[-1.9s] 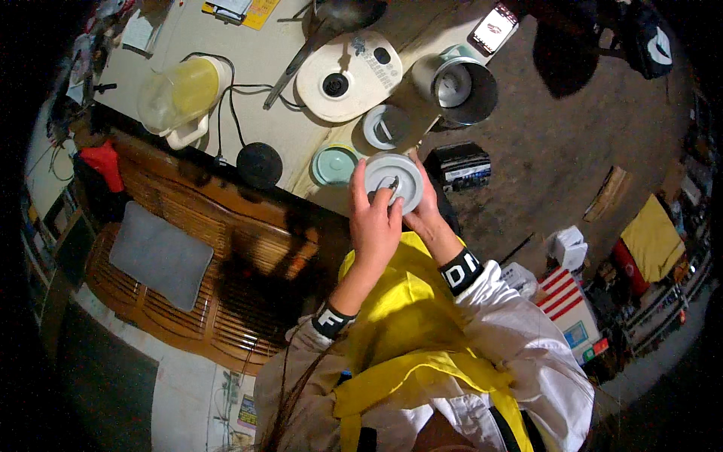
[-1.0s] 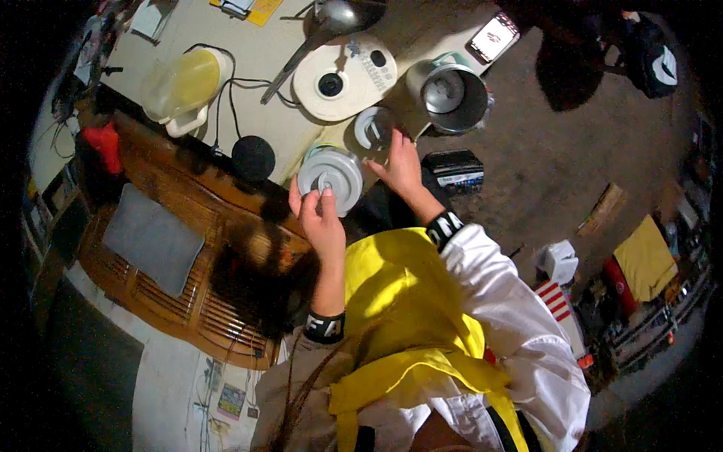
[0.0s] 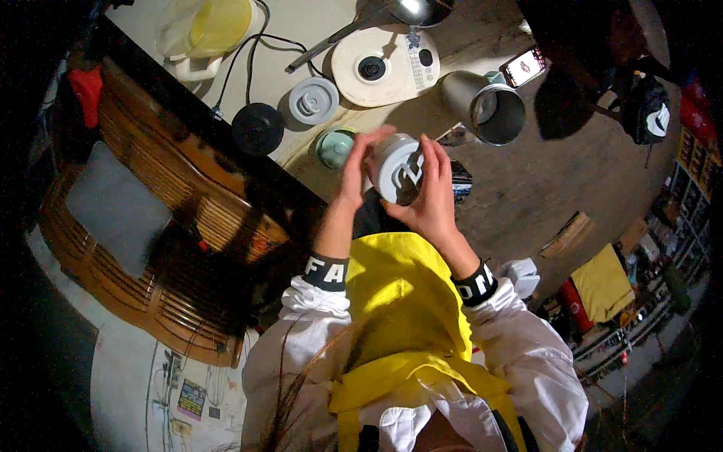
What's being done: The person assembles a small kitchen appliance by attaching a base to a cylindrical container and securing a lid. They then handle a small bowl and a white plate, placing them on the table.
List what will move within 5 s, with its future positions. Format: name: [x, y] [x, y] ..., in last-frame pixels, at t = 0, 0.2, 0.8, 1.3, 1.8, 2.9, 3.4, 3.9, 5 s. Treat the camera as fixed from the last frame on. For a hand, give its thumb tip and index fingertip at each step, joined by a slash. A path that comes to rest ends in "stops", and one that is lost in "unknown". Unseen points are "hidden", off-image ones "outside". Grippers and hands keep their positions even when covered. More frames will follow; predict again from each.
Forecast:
round steel container with gray lid: [313, 102] [313, 102] [313, 102] [307, 103] [347, 137] [426, 134] [501, 118] [492, 113] [492, 113]
round steel container with gray lid: [400, 171] [405, 181] [432, 172] [491, 176] [446, 173] hidden [393, 132] [393, 132] [543, 143]
left hand: [354, 134]/[369, 126] [375, 144]/[416, 144] [369, 126]/[362, 122] [304, 101]/[304, 109] [332, 141]/[333, 145] [410, 153]/[403, 148] [498, 136]/[489, 126] [488, 148]/[477, 144] [504, 158]/[494, 123]
right hand: [393, 200]/[428, 136] [395, 212]/[426, 147] [432, 184]/[441, 181] [487, 185]/[493, 188] [440, 179]/[451, 179] [465, 107]/[464, 107] [516, 135]/[520, 124] [417, 150]/[434, 141] [540, 148]/[540, 161]

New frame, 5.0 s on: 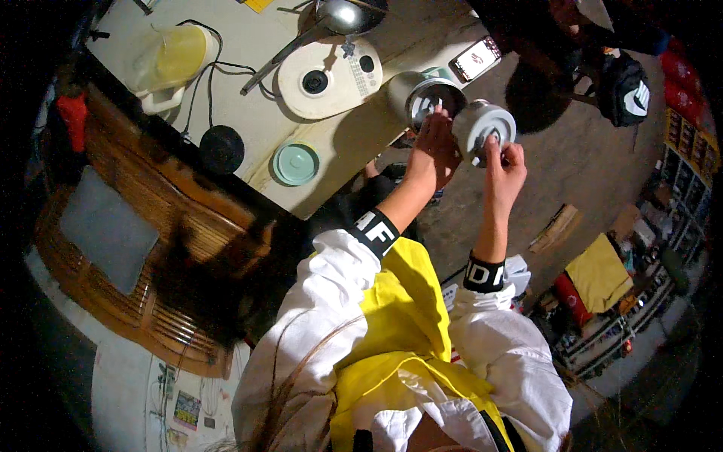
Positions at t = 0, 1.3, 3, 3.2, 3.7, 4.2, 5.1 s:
round steel container with gray lid: [488, 133] [437, 109] stops
mint green round lid: [295, 164] [295, 164] [338, 179] [339, 172] [323, 192] [316, 191] [308, 186]
left hand: [459, 155]/[447, 121] [402, 188]/[398, 173] [338, 201]/[293, 164] [312, 200]/[291, 177] [284, 188]/[274, 170] [281, 182]/[272, 172] [274, 174]/[275, 172]
right hand: [490, 139]/[492, 153] [431, 124]/[451, 113] [353, 163]/[351, 151] [362, 166]/[356, 156] [351, 167]/[350, 153] [333, 169]/[337, 157] [318, 163]/[322, 164]

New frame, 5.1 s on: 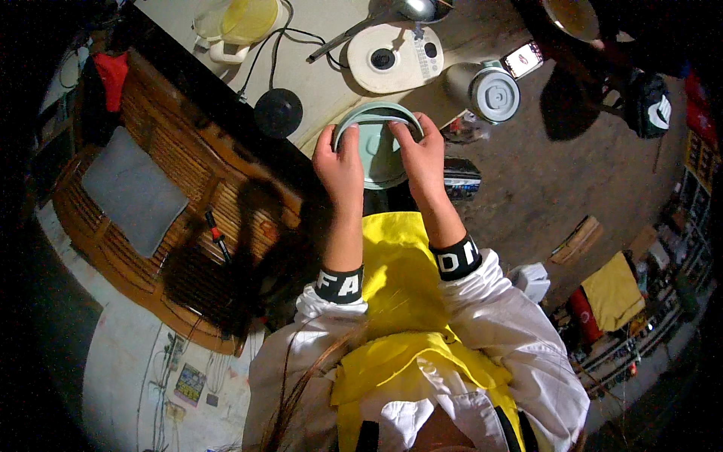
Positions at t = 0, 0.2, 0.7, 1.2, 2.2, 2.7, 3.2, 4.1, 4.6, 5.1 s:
mint green round lid: [377, 145] [374, 146] [372, 149] [372, 147] [365, 146] [362, 140] [363, 137] [344, 113] stops
left hand: [350, 125]/[348, 126] [351, 123]/[340, 115] [361, 121]/[347, 107] [360, 115]/[349, 108] [353, 118]/[344, 115] [339, 118]/[329, 109] [339, 115]/[333, 105] [329, 110]/[323, 102] [336, 124]/[312, 117] [340, 134]/[337, 124]
right hand: [394, 122]/[394, 125] [386, 122]/[389, 126] [376, 124]/[380, 128] [379, 117]/[381, 122] [368, 119]/[368, 115] [378, 116]/[375, 112] [373, 113]/[379, 102] [357, 127]/[349, 104] [352, 120]/[347, 100] [350, 122]/[344, 103]

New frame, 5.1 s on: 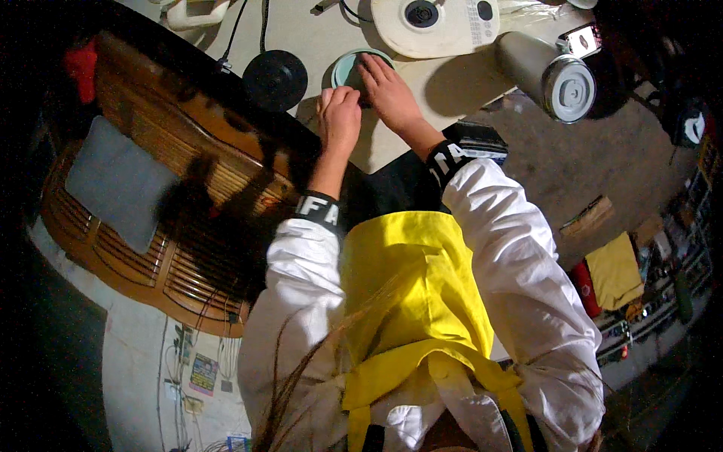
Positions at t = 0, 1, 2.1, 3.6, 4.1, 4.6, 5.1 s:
left hand: [357, 104]/[353, 92] [345, 112]/[347, 101] [332, 98]/[334, 89] [337, 96]/[338, 80] [337, 102]/[338, 87] stops
right hand: [370, 89]/[362, 65] [365, 90]/[358, 63] [359, 85]/[346, 61] stops

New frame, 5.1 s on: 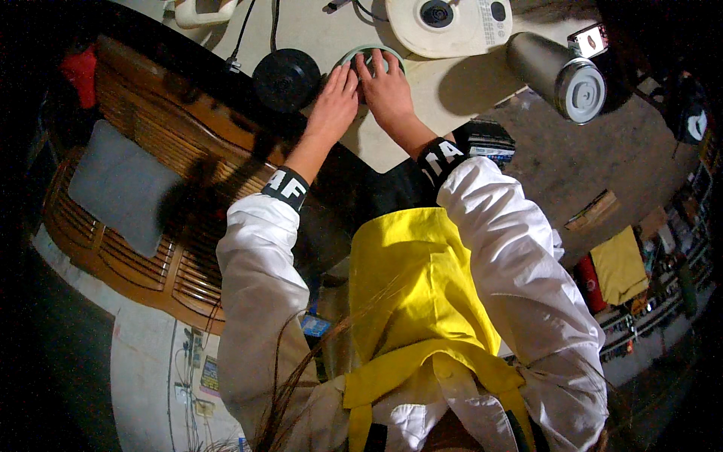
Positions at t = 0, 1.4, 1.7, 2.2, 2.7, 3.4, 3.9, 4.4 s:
mint green round lid: [369, 71] [368, 71] [367, 72] [367, 72] [367, 73] [362, 73] [361, 70] [399, 100]
left hand: [348, 100]/[346, 85] [342, 105]/[342, 90] [339, 106]/[344, 88] [337, 108]/[344, 89] [335, 112]/[337, 100] [343, 118]/[341, 98] [338, 103]/[336, 98] [378, 138]/[378, 132]
right hand: [367, 83]/[360, 54] [362, 80]/[352, 57] [364, 82]/[351, 58] [363, 82]/[349, 59] [363, 84]/[349, 59] [355, 84]/[344, 58] [356, 81]/[344, 55] [439, 88]/[448, 73]

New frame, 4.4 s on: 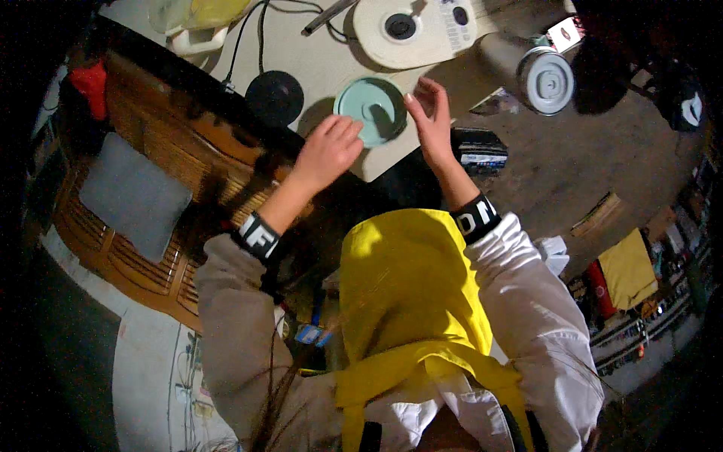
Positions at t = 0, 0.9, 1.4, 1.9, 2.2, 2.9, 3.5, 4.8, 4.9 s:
mint green round lid: [371, 111] [584, 111] [538, 82] [537, 75] [540, 83] [536, 83] [533, 81] [537, 106] [535, 106]
left hand: [353, 148]/[353, 141] [505, 114]/[483, 91] [486, 71]/[523, 72] [494, 66]/[528, 69] [493, 68]/[523, 63] [494, 71]/[521, 70] [494, 69]/[521, 70] [499, 127]/[476, 92] [496, 127]/[473, 90]
right hand: [407, 96]/[417, 81] [564, 142]/[606, 78] [534, 114]/[535, 49] [518, 99]/[559, 47] [539, 109]/[532, 54] [531, 114]/[526, 48] [532, 110]/[524, 53] [509, 105]/[563, 93] [507, 108]/[560, 93]

